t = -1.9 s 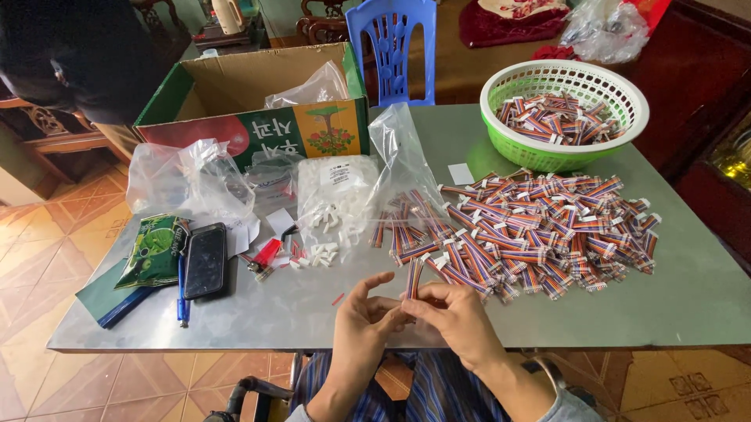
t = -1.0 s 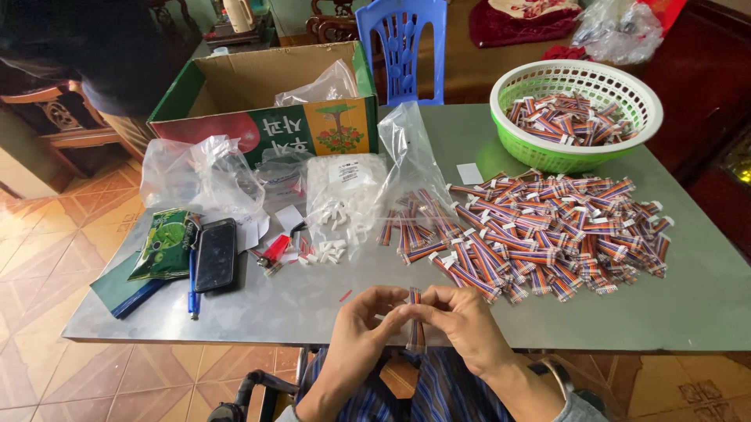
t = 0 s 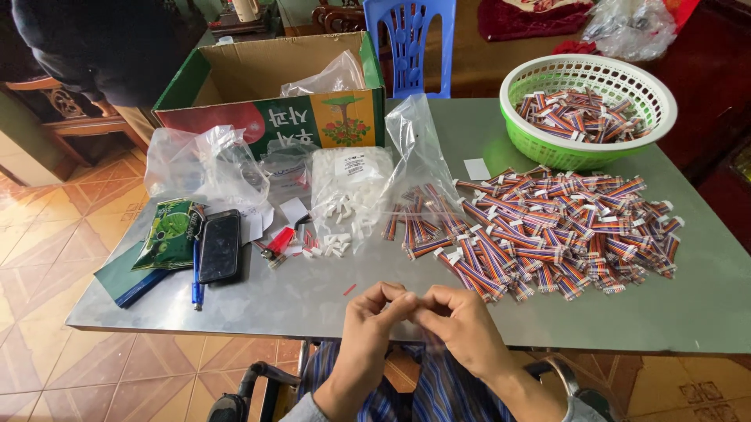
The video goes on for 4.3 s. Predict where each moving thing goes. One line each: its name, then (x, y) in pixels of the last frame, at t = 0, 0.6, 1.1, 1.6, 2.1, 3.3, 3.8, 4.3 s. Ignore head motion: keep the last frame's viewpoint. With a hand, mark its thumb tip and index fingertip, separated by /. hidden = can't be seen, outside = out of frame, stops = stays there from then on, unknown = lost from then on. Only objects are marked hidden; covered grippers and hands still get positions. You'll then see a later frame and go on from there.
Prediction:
striped ribbon cable: (422, 319) (431, 288) (428, 291) (426, 295) (428, 297) (433, 299) stops
small white plastic connector: hidden hidden (316, 267) (312, 281) (403, 293) (410, 291) (411, 294) (413, 299)
left hand: (416, 296)/(407, 310) (316, 261)/(317, 251) (328, 281)/(321, 259) (330, 274)/(327, 273) (407, 299)/(403, 294) (405, 286)/(414, 281) (406, 289)/(415, 285) (410, 302)/(417, 290)
right hand: (407, 307)/(429, 326) (429, 290)/(428, 298) (426, 294)/(427, 303) (424, 295)/(425, 307) (422, 298)/(423, 309) (423, 298)/(422, 306) (423, 298)/(430, 316) (424, 303)/(429, 318)

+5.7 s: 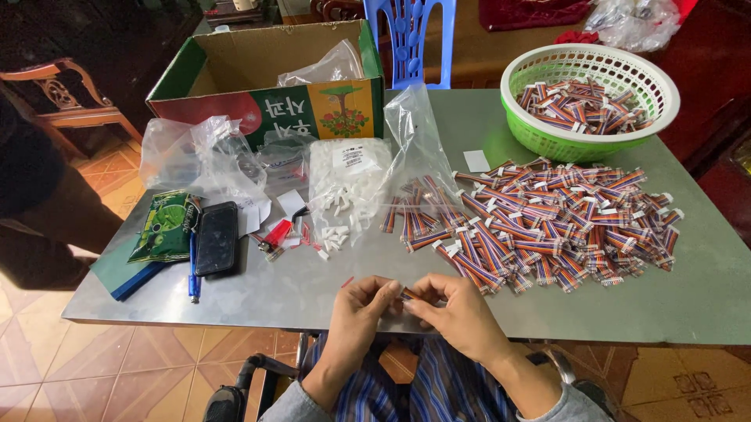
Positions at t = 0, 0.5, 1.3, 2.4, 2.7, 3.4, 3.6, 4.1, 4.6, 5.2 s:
striped ribbon cable: (420, 299) (415, 300) (418, 298) (463, 264) (452, 265) stops
striped ribbon cable: (429, 239) (429, 239) (429, 239) (424, 247) (407, 257) (424, 271) (424, 283) (416, 313) (416, 319) (409, 292)
small white plastic connector: (401, 294) hidden hidden (436, 252) (431, 257) stops
left hand: (397, 282)/(402, 300) (400, 285)/(405, 301) (403, 282)/(402, 303) (400, 266)/(402, 268) (391, 266)/(396, 260) (419, 301)/(409, 263) (421, 310)/(411, 266) (412, 292)/(409, 292) (409, 292)/(407, 297) (404, 280)/(394, 302)
right hand: (406, 303)/(410, 308) (409, 295)/(411, 307) (409, 296)/(415, 311) (454, 269)/(455, 276) (453, 266)/(452, 265) (412, 289)/(416, 302) (411, 290)/(422, 307) (404, 297)/(413, 315) (403, 301)/(417, 320) (405, 292)/(401, 304)

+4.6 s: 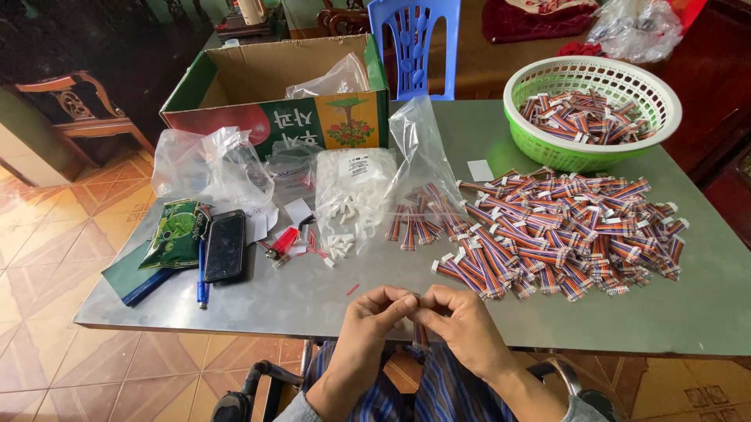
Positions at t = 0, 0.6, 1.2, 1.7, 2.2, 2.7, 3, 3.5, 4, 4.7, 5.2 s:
striped ribbon cable: (420, 326) (413, 299) (432, 287) (432, 293) (431, 297) (434, 298) (431, 299) stops
small white plastic connector: (330, 263) (330, 263) hidden hidden (408, 289) (411, 291) (412, 294) stops
left hand: (414, 300)/(411, 305) (409, 288)/(399, 309) (328, 266)/(331, 266) (377, 287)/(378, 274) (403, 284)/(409, 278) (407, 287)/(412, 282) (408, 290)/(415, 286) (409, 304)/(414, 291) stops
right hand: (408, 308)/(422, 328) (409, 299)/(406, 311) (430, 291)/(429, 298) (426, 294)/(433, 309) (423, 298)/(419, 305) (424, 298)/(423, 309) (423, 300)/(430, 316) (423, 305)/(431, 320) (422, 305)/(423, 316) (420, 299)/(422, 313) (419, 306)/(425, 319)

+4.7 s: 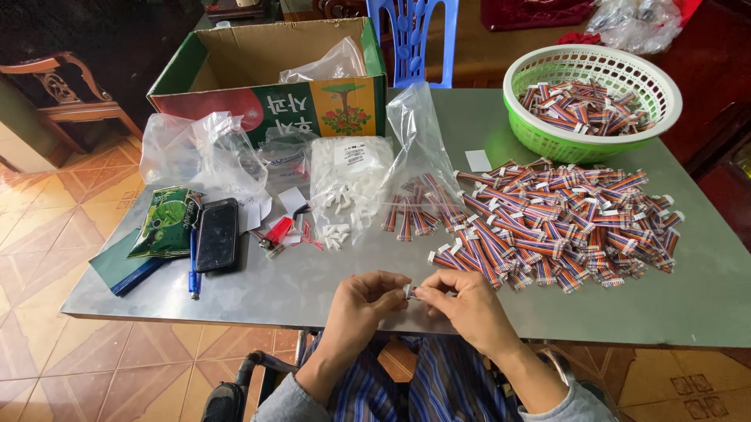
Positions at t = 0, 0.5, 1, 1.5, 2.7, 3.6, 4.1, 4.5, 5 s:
striped ribbon cable: (426, 294) (429, 296) (429, 294) (430, 295) (425, 294) (454, 273) (455, 269) (463, 261) (454, 263)
striped ribbon cable: (405, 224) (405, 224) (405, 224) (405, 224) (405, 224) (405, 224) (400, 228) (402, 248) (428, 268)
small white plastic connector: (408, 291) (409, 291) (411, 290) (410, 289) hidden (433, 265) (438, 262) stops
left hand: (404, 291)/(409, 285) (406, 292)/(412, 285) (410, 293)/(416, 284) (406, 287)/(413, 281) (410, 279)/(408, 295) (416, 240)/(398, 235) (381, 240)/(382, 240) (394, 266)/(390, 249) (421, 297)/(409, 271)
right hand: (417, 291)/(419, 305) (416, 298)/(422, 310) (414, 296)/(417, 306) (415, 298)/(418, 309) (414, 292)/(417, 305) (436, 273)/(438, 288) (443, 269)/(441, 288) (463, 249)/(468, 234) (415, 282)/(421, 296)

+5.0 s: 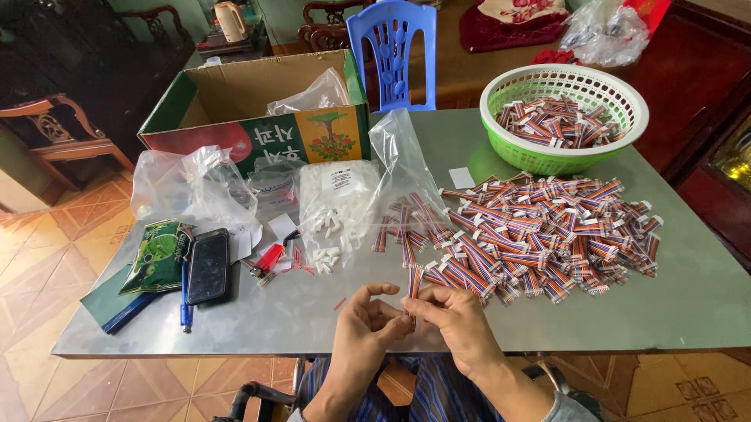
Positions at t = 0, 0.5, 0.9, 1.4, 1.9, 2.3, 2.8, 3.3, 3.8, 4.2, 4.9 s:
striped ribbon cable: (414, 287) (410, 317) (404, 336) (416, 340) (398, 309) (434, 308) (425, 299) (418, 302) (419, 308) stops
left hand: (410, 316)/(398, 292) (404, 332)/(398, 313) (404, 313)/(400, 318) (405, 310)/(401, 316) (395, 300)/(390, 321) (326, 278)/(332, 263) (343, 283)/(343, 286) (346, 288)/(348, 288) (393, 297)/(398, 293) stops
right hand: (404, 302)/(411, 316) (403, 306)/(410, 318) (394, 322)/(409, 340) (399, 323)/(417, 336) (396, 310)/(395, 326) (422, 294)/(419, 301) (418, 298)/(417, 306) (413, 302)/(419, 319) (412, 309)/(409, 320) stops

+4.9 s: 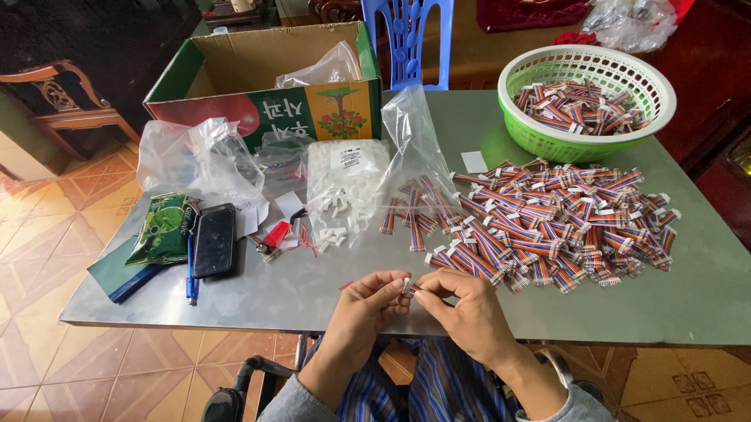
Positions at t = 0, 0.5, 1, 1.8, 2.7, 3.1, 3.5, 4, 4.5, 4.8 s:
striped ribbon cable: (429, 292) (428, 298) (430, 297) (429, 298) (426, 298) (425, 295) (416, 296) (413, 298) (417, 289) (433, 285)
left hand: (402, 281)/(409, 278) (404, 289)/(411, 285) (403, 297)/(409, 289) (403, 295)/(409, 286) (402, 294)/(409, 287) (399, 287)/(406, 282) (399, 282)/(401, 300) (396, 281)/(393, 303) (404, 276)/(404, 293) (416, 270)/(413, 288)
right hand: (418, 291)/(418, 305) (416, 298)/(425, 317) (421, 297)/(425, 312) (413, 302)/(421, 312) (413, 302)/(419, 310) (412, 297)/(416, 307) (407, 294)/(408, 305) (401, 297)/(404, 304) (407, 288)/(410, 301) (424, 285)/(430, 301)

